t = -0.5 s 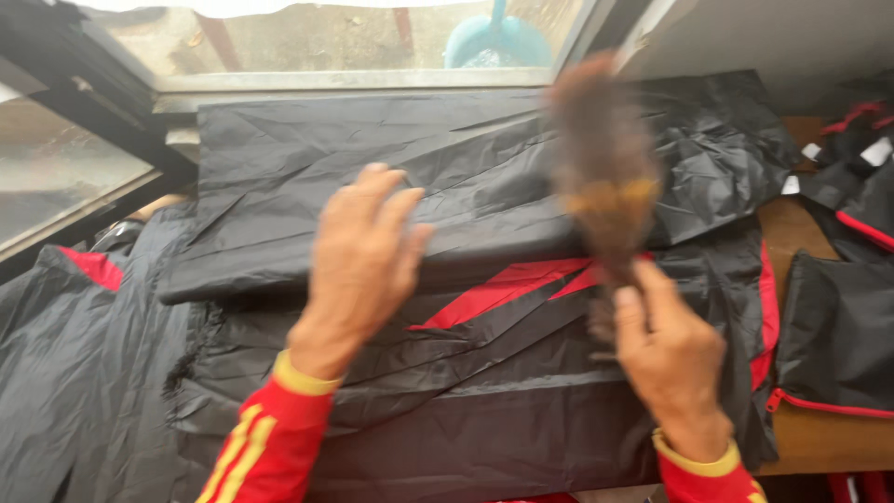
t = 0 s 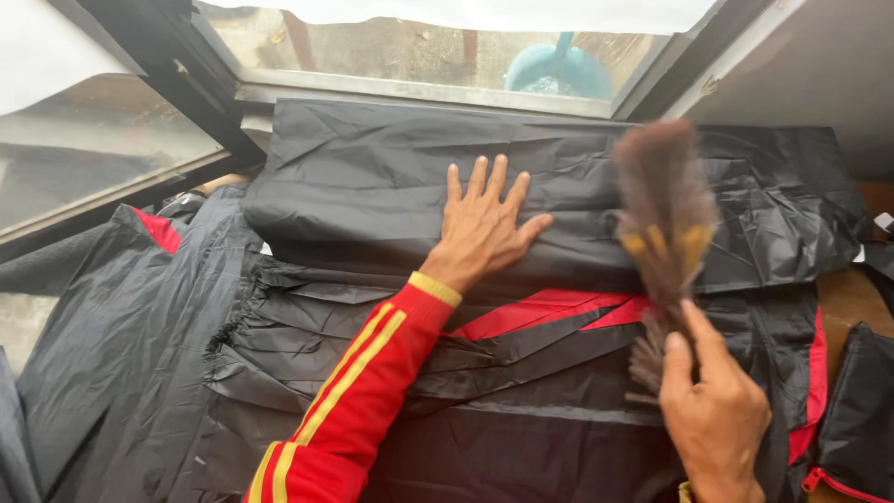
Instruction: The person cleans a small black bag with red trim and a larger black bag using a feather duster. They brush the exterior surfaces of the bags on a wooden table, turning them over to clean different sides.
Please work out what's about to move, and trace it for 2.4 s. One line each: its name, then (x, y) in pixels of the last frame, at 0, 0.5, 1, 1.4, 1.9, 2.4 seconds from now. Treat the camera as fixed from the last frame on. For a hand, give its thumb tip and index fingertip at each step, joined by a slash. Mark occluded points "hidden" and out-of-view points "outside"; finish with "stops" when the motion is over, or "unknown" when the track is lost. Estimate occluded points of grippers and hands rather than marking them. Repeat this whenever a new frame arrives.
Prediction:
feather duster: (666, 249) (553, 264) (666, 232) (773, 243) (802, 238) (855, 250)
left hand: (550, 226)/(528, 178) (529, 270)/(537, 226) (578, 249)/(564, 211) (647, 234)/(635, 180) (649, 237)/(644, 179) (648, 236)/(644, 178)
right hand: (683, 346)/(692, 311) (605, 359)/(600, 321) (673, 332)/(677, 292) (775, 334)/(773, 300) (775, 327)/(786, 294) (801, 328)/(817, 301)

